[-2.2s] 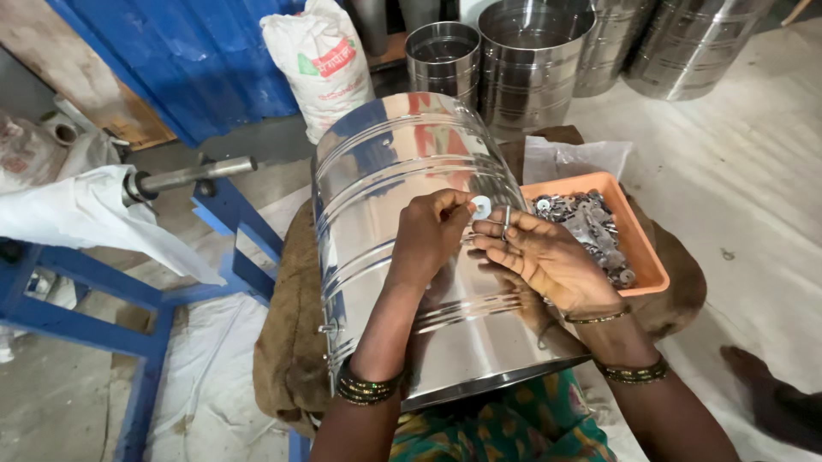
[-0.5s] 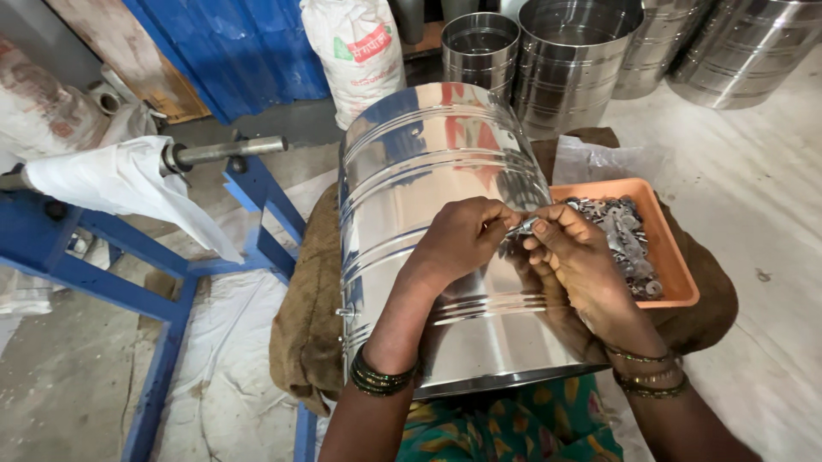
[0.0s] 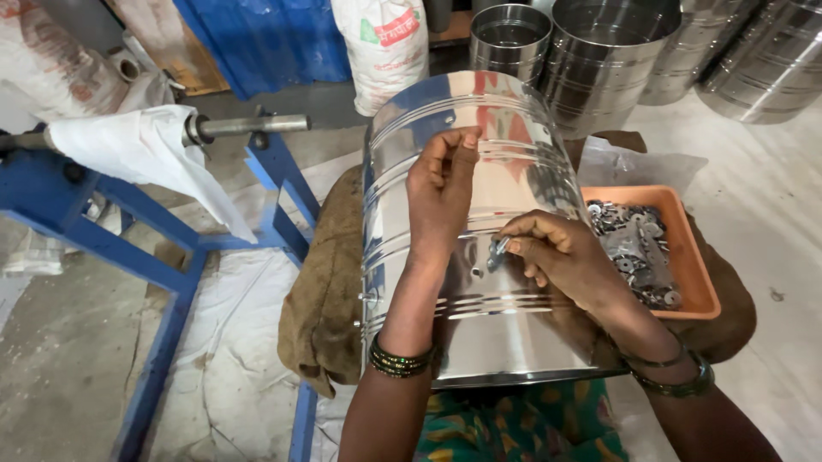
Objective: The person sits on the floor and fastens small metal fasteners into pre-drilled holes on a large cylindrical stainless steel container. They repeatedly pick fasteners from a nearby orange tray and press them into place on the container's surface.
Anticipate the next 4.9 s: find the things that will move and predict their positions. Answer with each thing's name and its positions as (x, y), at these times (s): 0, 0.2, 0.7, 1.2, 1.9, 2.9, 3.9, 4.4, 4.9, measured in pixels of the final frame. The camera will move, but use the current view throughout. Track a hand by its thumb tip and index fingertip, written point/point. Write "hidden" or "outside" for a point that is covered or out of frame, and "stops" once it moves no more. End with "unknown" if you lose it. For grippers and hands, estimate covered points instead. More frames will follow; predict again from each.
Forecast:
large ribbed stainless steel container: (478, 225) (478, 225) (478, 225) (478, 225) (478, 225) (496, 223) stops
round metal washer: (496, 254) (494, 257) (470, 265) (477, 269) (491, 273) (480, 269) hidden hidden hidden
small metal bolt: (501, 245) (498, 249) (475, 260) (478, 261) (489, 265) (490, 261) (496, 266) (502, 261) (500, 259)
left hand: (473, 138)/(479, 132) (382, 132)/(384, 116) (218, 204)/(236, 159) (283, 173)/(309, 136) (516, 276)/(503, 250) (502, 270)/(494, 253) (508, 276)/(499, 260) (511, 270)/(503, 255) (510, 268)/(502, 255)
right hand: (515, 243)/(503, 239) (511, 250)/(499, 240) (491, 261)/(477, 246) (504, 257)/(480, 242) (568, 247)/(553, 242) (521, 295)/(509, 288) (545, 303)/(531, 294) (534, 298)/(521, 289) (528, 298)/(514, 289)

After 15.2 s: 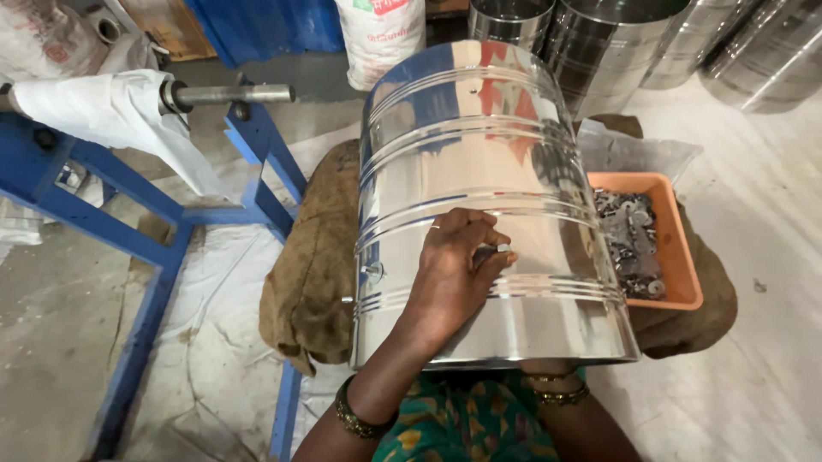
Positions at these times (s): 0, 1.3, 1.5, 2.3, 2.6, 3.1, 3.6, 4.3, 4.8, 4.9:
large ribbed stainless steel container: (480, 205) (500, 201) (506, 202) (505, 204) stops

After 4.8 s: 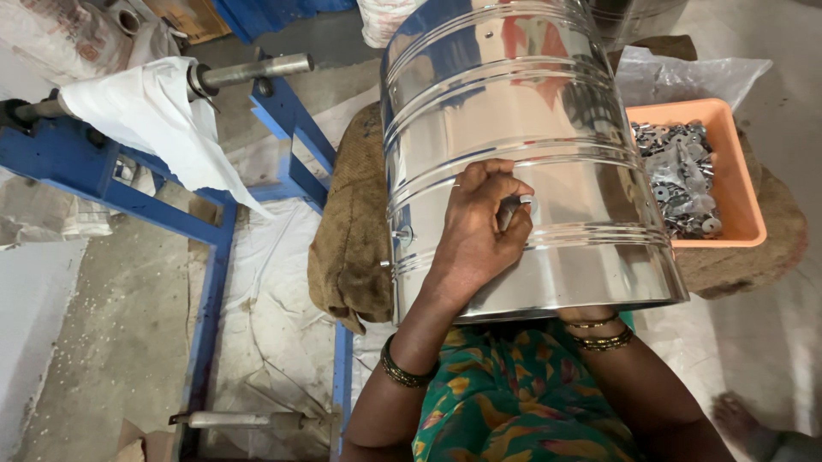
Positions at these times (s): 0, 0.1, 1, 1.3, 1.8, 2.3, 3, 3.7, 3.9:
large ribbed stainless steel container: (519, 154) (519, 153) (520, 154) (521, 153) (519, 153) (517, 152) (499, 164) (479, 162) (477, 159)
round metal washer: (525, 205) (526, 204) (527, 204) (528, 202) (513, 203) (500, 205) (455, 219) hidden hidden
small metal bolt: (525, 199) (526, 198) (526, 198) (527, 198) (526, 197) (499, 201) (447, 217) (385, 187) (376, 187)
left hand: (523, 213)/(525, 193) (521, 214)/(525, 191) (526, 211)/(526, 192) (522, 215)/(524, 186) (528, 208)/(527, 193) (511, 213)/(504, 192) (451, 226)/(442, 209) (406, 198)/(389, 182) (404, 193)/(386, 170)
right hand: (574, 234)/(543, 222) (576, 235)/(543, 225) (576, 234)/(544, 221) (572, 231)/(540, 223) (575, 232)/(543, 222) (553, 271)/(545, 279) (626, 290)/(632, 279) (632, 261)/(627, 230) (633, 257)/(628, 220)

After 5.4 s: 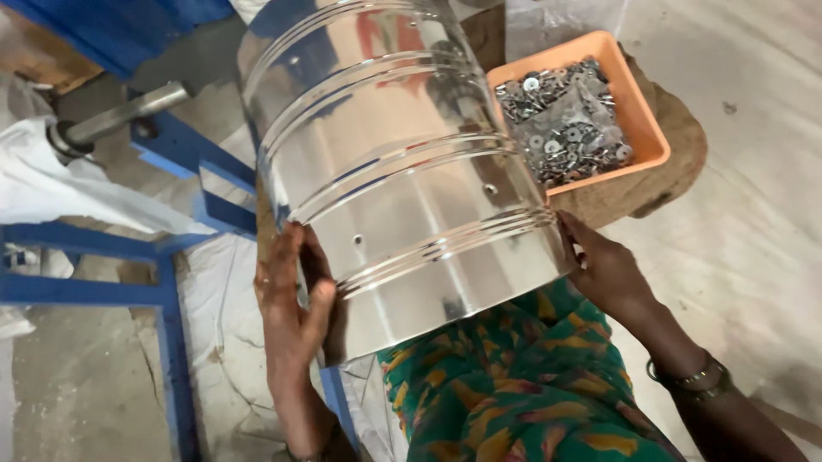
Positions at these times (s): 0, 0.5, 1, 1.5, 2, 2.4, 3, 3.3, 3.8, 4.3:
large ribbed stainless steel container: (392, 160) (404, 151) (410, 148) (414, 147) (413, 143) (410, 139) (402, 142) (407, 149) (379, 179) (379, 179)
metal bolt with washer: hidden hidden hidden hidden hidden hidden (575, 145) (526, 201) (419, 284) (418, 290)
left hand: (338, 277)/(299, 229) (403, 271)/(339, 224) (392, 272)/(355, 229) (400, 271)/(363, 234) (403, 270)/(365, 230) (402, 270)/(364, 230) (403, 268)/(365, 226) (425, 282)/(397, 233) (407, 291)/(410, 274) (405, 289)/(392, 250)
right hand: (565, 262)/(563, 206) (597, 193)/(589, 173) (567, 139)/(566, 136) (545, 141)/(545, 137) (550, 141)/(552, 137) (551, 139)/(558, 139) (578, 140)/(577, 144) (551, 193)/(542, 184) (439, 280)/(432, 266) (437, 297)/(415, 265)

